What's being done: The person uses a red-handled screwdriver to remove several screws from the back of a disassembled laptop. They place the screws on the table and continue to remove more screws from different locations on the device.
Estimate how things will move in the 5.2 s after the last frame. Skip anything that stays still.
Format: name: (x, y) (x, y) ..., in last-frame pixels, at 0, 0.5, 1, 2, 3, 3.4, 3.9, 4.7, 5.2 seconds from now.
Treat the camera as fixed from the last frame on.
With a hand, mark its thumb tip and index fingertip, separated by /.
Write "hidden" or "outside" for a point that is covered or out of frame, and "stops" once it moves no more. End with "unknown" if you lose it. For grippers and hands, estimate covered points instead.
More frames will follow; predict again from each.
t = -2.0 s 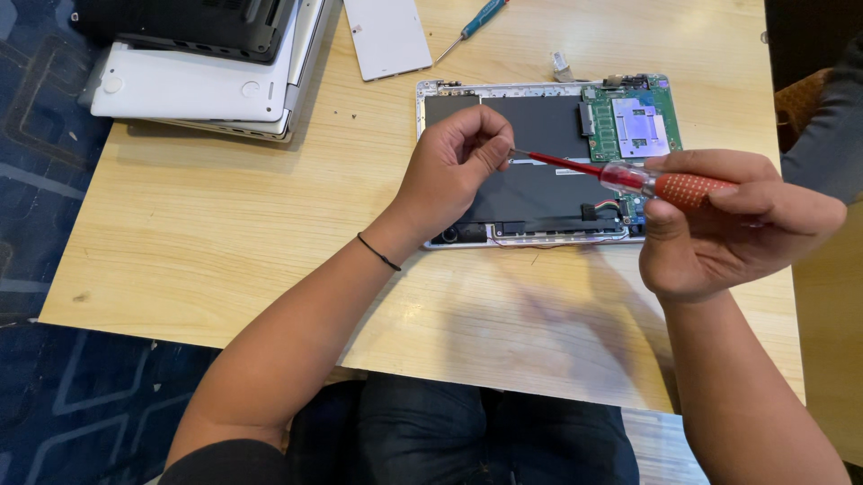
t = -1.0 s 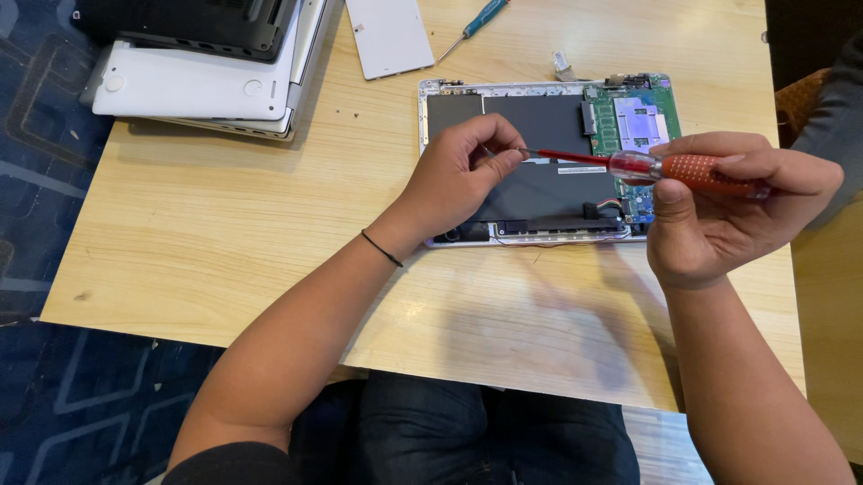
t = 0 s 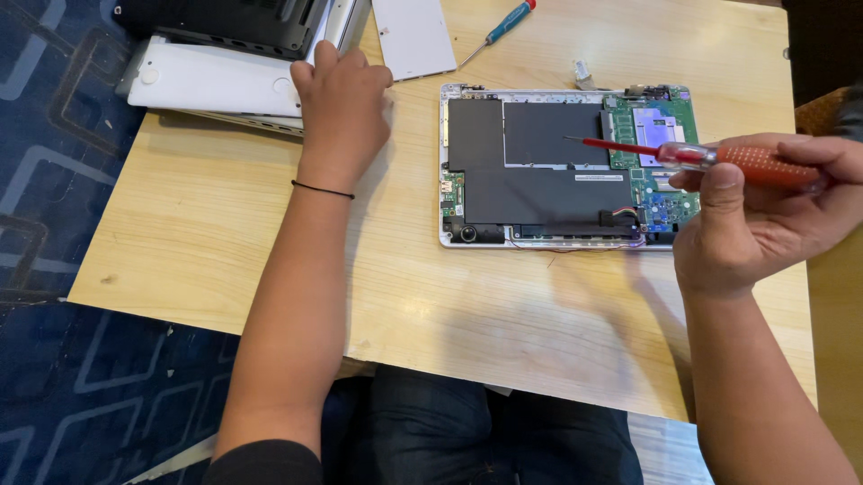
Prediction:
red-handled screwdriver: (688, 155) (681, 151) (669, 146) (663, 155) (630, 189) (624, 192) (620, 192) (614, 188) (612, 188)
left hand: (363, 104)/(378, 107) (356, 111)/(372, 118) (350, 118)/(366, 117) (510, 127)/(516, 127) (515, 132)/(520, 141) (518, 130)/(523, 141) (516, 125)/(524, 140) (511, 119)/(520, 131) (511, 118)/(517, 130)
right hand: (726, 162)/(791, 156) (720, 148)/(782, 142) (703, 130)/(761, 125) (700, 167)/(753, 153) (648, 214)/(705, 207) (639, 218)/(695, 212) (637, 218)/(697, 210) (624, 212)/(678, 198) (623, 215)/(673, 204)

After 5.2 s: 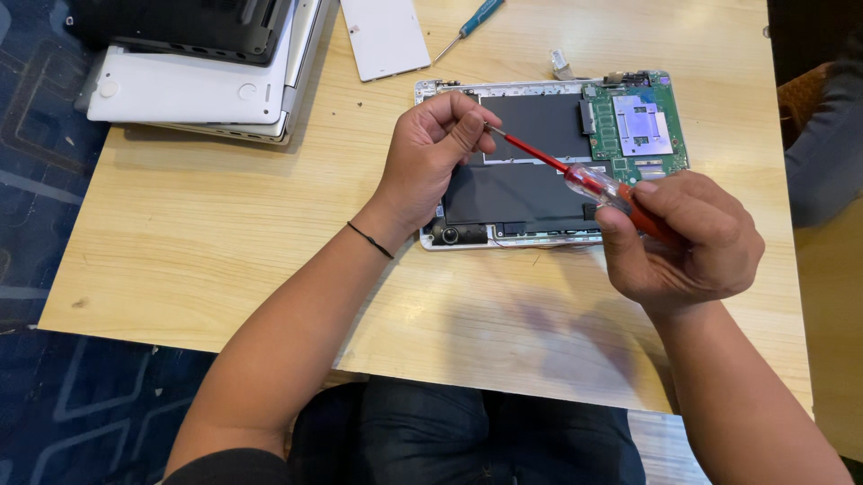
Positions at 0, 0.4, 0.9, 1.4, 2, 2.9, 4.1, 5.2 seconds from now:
red-handled screwdriver: (591, 183) (590, 182) (582, 175) (582, 169) (598, 156) (807, 157) (705, 177) (696, 184)
tiny screw: (487, 125) (487, 124) (481, 120) (481, 122) (492, 122) (666, 210) (631, 220) (633, 221)
left hand: (483, 114)/(492, 126) (482, 113)/(492, 122) (477, 108)/(489, 124) (478, 112)/(486, 121) (496, 124)/(500, 109) (528, 259)/(559, 208) (521, 242)/(553, 205) (547, 238)/(574, 211)
right hand: (603, 210)/(654, 197) (602, 210)/(653, 201) (593, 202)/(621, 194) (597, 197)/(632, 178) (622, 168)/(650, 152) outside (711, 147)/(768, 111) (690, 164)/(736, 130)

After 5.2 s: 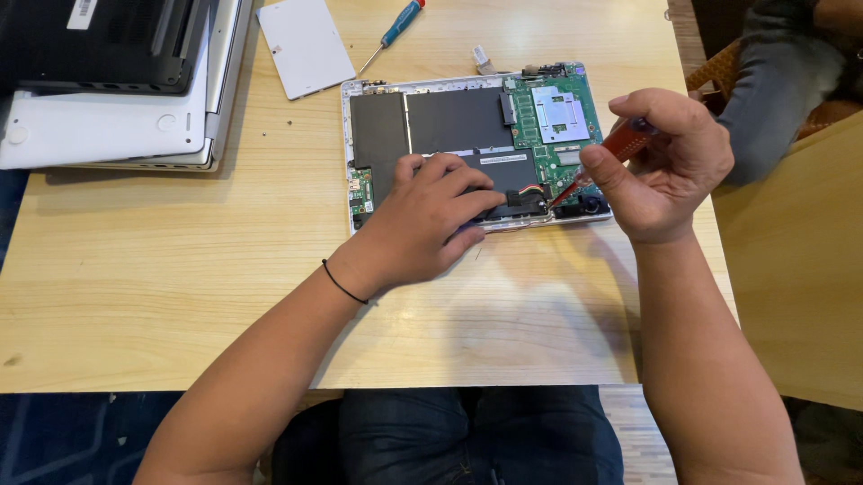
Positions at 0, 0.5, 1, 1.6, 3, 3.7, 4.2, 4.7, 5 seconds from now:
red-handled screwdriver: (596, 164) (591, 162) (612, 157) (620, 176) (595, 172) (576, 177) (596, 171) (598, 184) (594, 176)
tiny screw: (547, 206) (550, 208) (576, 205) hidden hidden hidden hidden hidden hidden
left hand: (479, 232)/(500, 203) (478, 228)/(497, 207) (484, 225)/(502, 199) (639, 190)/(618, 182) (596, 186)/(612, 177) (597, 189)/(604, 141) (599, 196)/(598, 152) (594, 203)/(588, 161) (606, 209)/(577, 178)
right hand: (586, 146)/(622, 111) (581, 134)/(619, 96) (630, 115)/(624, 111) (652, 181)/(666, 169) (646, 197)/(627, 158) (629, 195)/(597, 179) (638, 177)/(625, 160) (642, 186)/(608, 176) (632, 190)/(623, 170)

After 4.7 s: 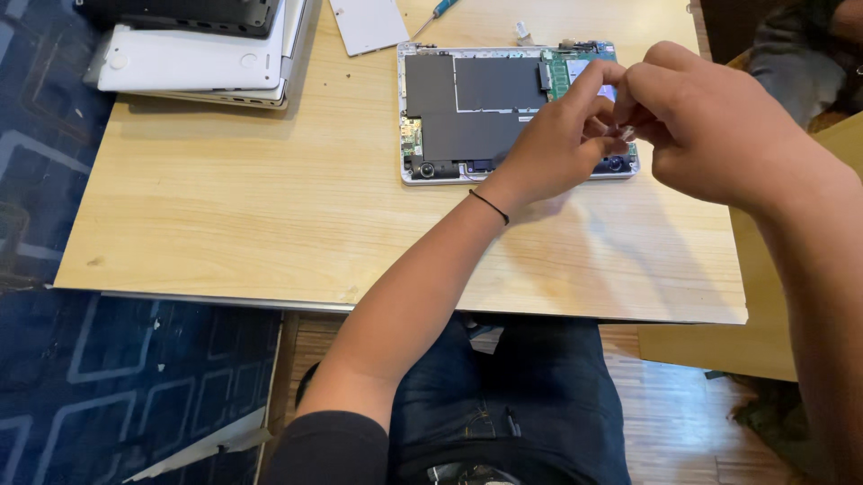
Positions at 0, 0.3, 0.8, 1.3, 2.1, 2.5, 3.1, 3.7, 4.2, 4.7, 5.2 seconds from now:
red-handled screwdriver: (627, 131) (623, 127) (628, 130) (656, 102) outside outside outside outside outside stops
opened laptop with exposed circuit board: (515, 112) (515, 112) (515, 112) (515, 112) (500, 120) (513, 120) stops
left hand: (624, 145)/(622, 103) (633, 151)/(609, 125) (625, 145)/(625, 133) (489, 178)/(480, 105) (447, 193)/(477, 133) (357, 29)/(366, 19) (311, 73)/(333, 73) (325, 65)/(334, 65) (318, 67)/(327, 66) (321, 66)/(332, 64) (362, 44)/(375, 39)
right hand: (665, 132)/(636, 123) (656, 138)/(649, 121) (660, 133)/(662, 130) (678, 85)/(688, 93) outside outside outside outside outside stops

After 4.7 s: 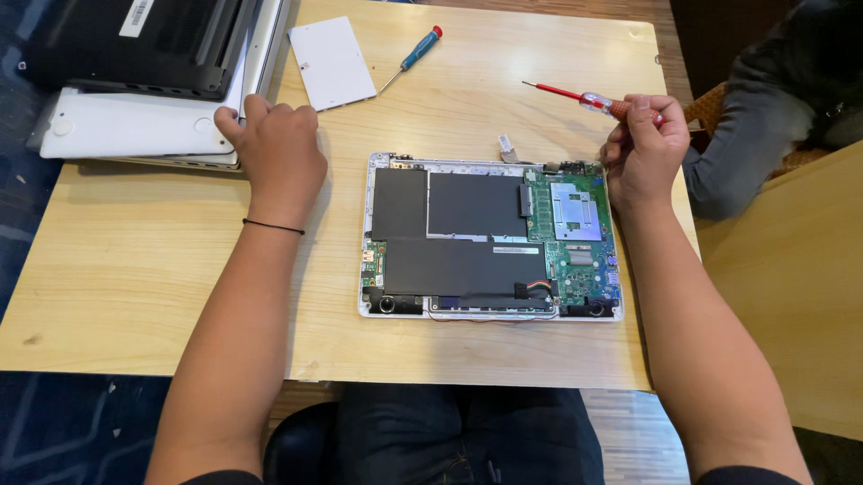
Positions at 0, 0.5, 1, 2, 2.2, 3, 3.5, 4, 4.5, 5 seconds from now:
red-handled screwdriver: (595, 101) (593, 106) (589, 106) (595, 93) (593, 90) (575, 93) (540, 127) (533, 140) (524, 143) (523, 143)
tiny screw: hidden hidden (327, 250) hidden hidden hidden hidden (433, 140) stops
left hand: (297, 139)/(309, 137) (338, 135)/(352, 132) (335, 208)/(341, 200) (298, 256)/(316, 249) (378, 206)/(388, 206) (457, 176)/(454, 176) (443, 159)/(444, 159) (429, 142)/(429, 140) stops
right hand: (644, 94)/(636, 98) (638, 97)/(632, 108) (633, 96)/(631, 106) (636, 94)/(638, 98) (634, 80)/(638, 94) (626, 69)/(612, 87) (568, 134)/(571, 119) (559, 127)/(574, 128) (553, 131)/(564, 133) (550, 131)/(563, 134)

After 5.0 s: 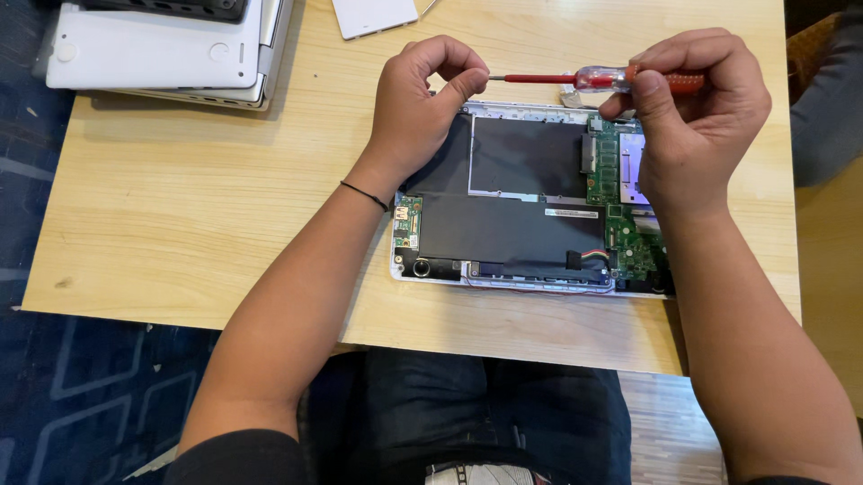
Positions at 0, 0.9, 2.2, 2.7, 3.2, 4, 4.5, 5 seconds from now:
red-handled screwdriver: (600, 79) (679, 50) (625, 78) (622, 79) (620, 78) (605, 79) (598, 82) (623, 77)
tiny screw: (488, 77) hidden (499, 80) (495, 80) (494, 79) (485, 73) (485, 74) (502, 93)
left hand: (485, 74)/(481, 82) (496, 72)/(481, 88) (494, 75)/(485, 90) (490, 76)/(481, 91) (489, 75)/(481, 90) (480, 64)/(477, 86) (480, 67)/(474, 86) (494, 92)/(490, 102)
right hand: (640, 64)/(655, 69) (745, 31)/(763, 36) (674, 57)/(687, 60) (671, 68)/(681, 62) (670, 68)/(679, 63) (628, 82)/(651, 73) (641, 69)/(652, 73) (651, 50)/(703, 36)

